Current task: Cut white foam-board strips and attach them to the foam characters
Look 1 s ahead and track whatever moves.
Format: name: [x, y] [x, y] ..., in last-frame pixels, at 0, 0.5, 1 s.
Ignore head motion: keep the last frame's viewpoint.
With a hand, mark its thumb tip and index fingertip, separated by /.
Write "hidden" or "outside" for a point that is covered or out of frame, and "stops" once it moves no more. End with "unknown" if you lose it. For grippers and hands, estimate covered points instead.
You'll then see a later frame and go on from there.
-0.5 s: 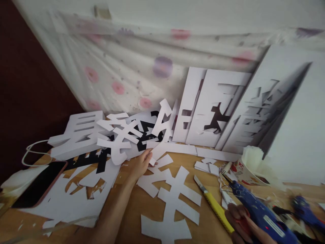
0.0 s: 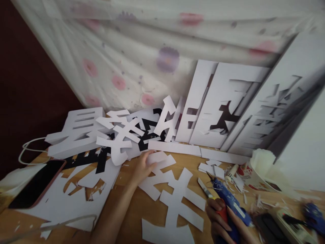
small white foam-board strip: [156, 158] [166, 176] [153, 159]
left hand: [154, 162]/[154, 151] [159, 185]/[159, 174] [151, 160]/[148, 158]

